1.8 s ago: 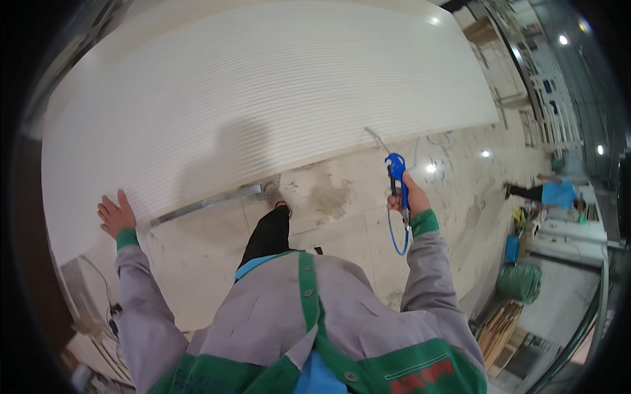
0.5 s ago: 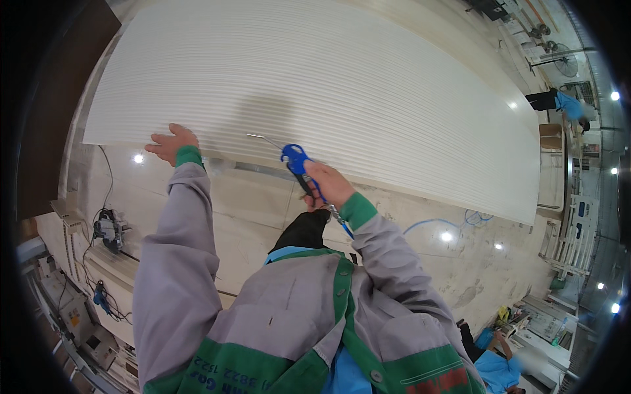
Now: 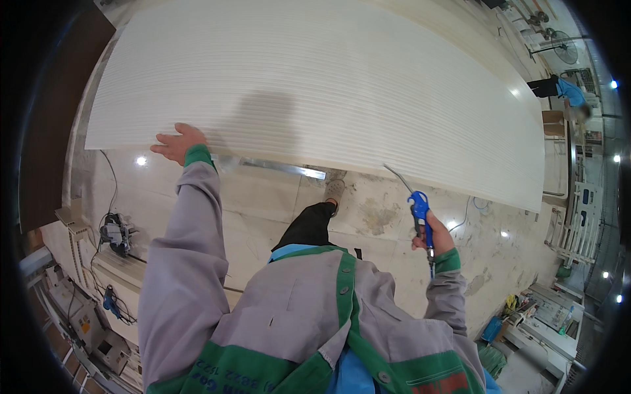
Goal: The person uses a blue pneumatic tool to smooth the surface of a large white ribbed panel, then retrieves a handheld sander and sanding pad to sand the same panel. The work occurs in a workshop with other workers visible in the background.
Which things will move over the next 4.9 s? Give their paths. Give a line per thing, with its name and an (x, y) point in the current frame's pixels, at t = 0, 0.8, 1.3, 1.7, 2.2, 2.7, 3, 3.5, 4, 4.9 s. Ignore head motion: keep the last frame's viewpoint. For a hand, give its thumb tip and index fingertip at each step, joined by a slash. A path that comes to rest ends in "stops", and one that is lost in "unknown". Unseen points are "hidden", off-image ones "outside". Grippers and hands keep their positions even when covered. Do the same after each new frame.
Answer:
blue pneumatic air blow gun: (419, 208) (384, 198) (264, 154) (318, 170) (271, 142) (424, 187) (312, 135) (381, 159) (376, 159) (393, 170)
left hand: (178, 125)/(158, 137) (175, 122)/(154, 136) (169, 121)/(152, 134) (172, 120)/(152, 134) (170, 120)/(149, 132) (167, 119)/(147, 132) stops
right hand: (432, 210)/(420, 222) (397, 201)/(385, 213) (269, 156)/(267, 166) (329, 172)/(321, 183) (279, 146)/(279, 157) (433, 193)/(420, 201) (322, 136)/(316, 148) (393, 164)/(382, 169) (388, 162)/(380, 174) (403, 173)/(393, 181)

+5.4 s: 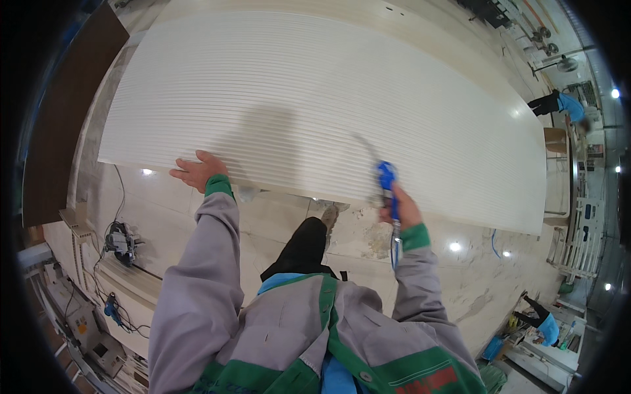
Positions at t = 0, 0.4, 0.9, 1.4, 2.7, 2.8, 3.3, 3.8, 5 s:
blue pneumatic air blow gun: (386, 177) (358, 163) (330, 162) (359, 120) (337, 115) (343, 116) (400, 115) (404, 79) (230, 13)
left hand: (198, 152)/(175, 162) (198, 153)/(177, 162) (205, 187)/(184, 169) (207, 103)/(184, 97) (204, 105)/(180, 97) (204, 105)/(180, 97) (204, 105)/(180, 96) (204, 104)/(178, 97) (203, 99)/(178, 95)
right hand: (395, 182)/(385, 191) (374, 166)/(356, 182) (339, 161)/(327, 177) (366, 125)/(346, 132) (350, 117)/(346, 138) (357, 116)/(349, 137) (404, 114)/(386, 120) (412, 79)/(397, 78) (228, 8)/(234, 18)

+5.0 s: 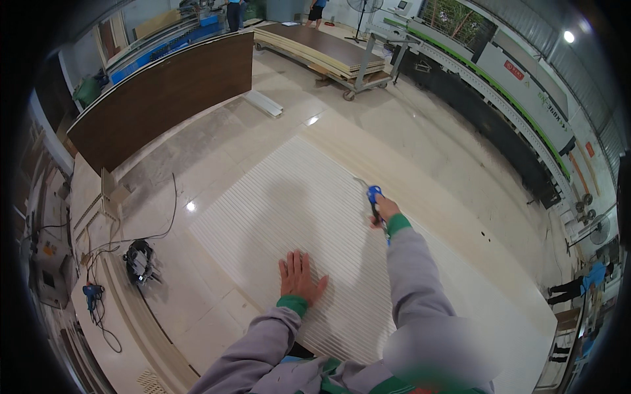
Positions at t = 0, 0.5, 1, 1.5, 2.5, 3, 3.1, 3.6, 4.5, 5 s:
blue pneumatic air blow gun: (375, 196) (486, 321) (430, 282) (353, 230) (394, 300) (372, 270) (406, 300) (422, 353) (393, 318) (408, 343)
right hand: (377, 192)/(374, 202) (491, 317)/(479, 320) (436, 284)/(422, 291) (361, 231)/(354, 238) (402, 303)/(392, 315) (378, 273)/(374, 279) (413, 303)/(406, 308) (428, 357)/(416, 364) (399, 323)/(390, 327) (413, 346)/(405, 351)

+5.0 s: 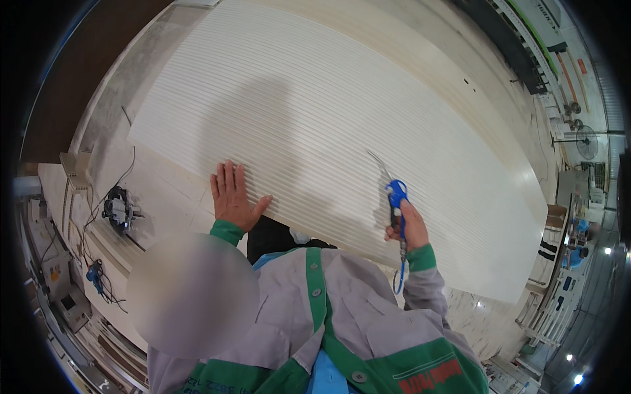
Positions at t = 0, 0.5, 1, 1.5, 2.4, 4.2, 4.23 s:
blue pneumatic air blow gun: (397, 195) (373, 182) (334, 199) (337, 207) (307, 245) (262, 210) (247, 199)
left hand: (268, 198)/(238, 165) (268, 197)/(238, 164) (270, 196)/(239, 165) (271, 198)/(237, 165) (240, 202)/(212, 166) (133, 138)/(141, 147) (133, 136)/(141, 145)
right hand: (404, 198)/(395, 206) (383, 188)/(374, 197) (340, 202)/(335, 208) (344, 212)/(336, 217) (314, 255)/(308, 259) (267, 215)/(265, 220) (250, 203)/(250, 209)

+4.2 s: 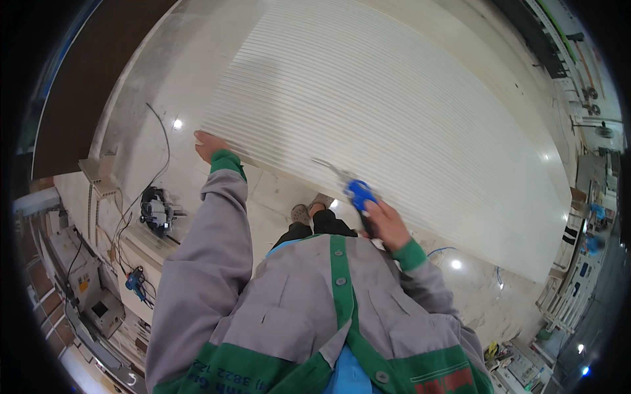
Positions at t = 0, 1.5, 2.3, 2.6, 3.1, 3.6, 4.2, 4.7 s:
blue pneumatic air blow gun: (360, 195) (302, 140) (396, 179) (297, 124) (322, 136) (440, 202) (261, 100) (387, 166)
left hand: (193, 131)/(200, 140) (200, 117)/(207, 135) (202, 117)/(208, 130) (205, 117)/(206, 134) (205, 117)/(206, 137) (202, 118)/(209, 130) (205, 116)/(203, 137) (204, 117)/(207, 132)
right hand: (367, 200)/(359, 205) (312, 152)/(314, 145) (401, 188)/(395, 191) (303, 134)/(306, 135) (330, 147)/(332, 143) (447, 208)/(439, 212) (269, 110)/(277, 109) (389, 177)/(388, 169)

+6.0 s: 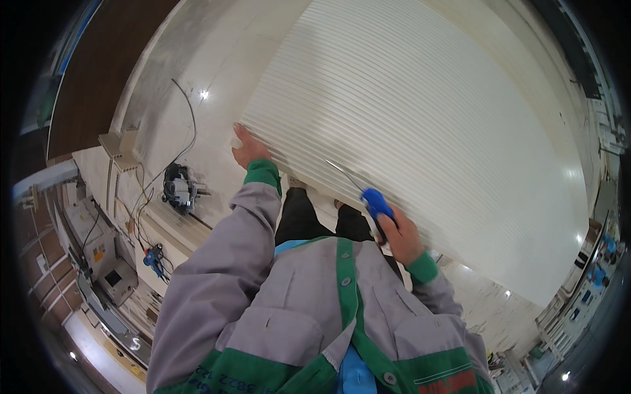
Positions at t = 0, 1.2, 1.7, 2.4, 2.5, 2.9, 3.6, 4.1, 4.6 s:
blue pneumatic air blow gun: (376, 204) (319, 210) (297, 172) (311, 182) (296, 192) (305, 191) (308, 191) (309, 169) (326, 179)
left hand: (235, 125)/(245, 133) (243, 124)/(262, 127) (246, 126)/(257, 123) (273, 97)/(265, 91) (268, 104)/(262, 95) (256, 133)/(251, 114) (275, 92)/(291, 99) (283, 92)/(281, 78) (296, 63)/(292, 48)
right hand: (381, 217)/(376, 209) (322, 225)/(320, 220) (291, 190)/(297, 185) (302, 199)/(309, 188) (298, 204)/(304, 192) (306, 205)/(312, 197) (307, 205)/(310, 205) (308, 183)/(313, 179) (321, 197)/(325, 193)

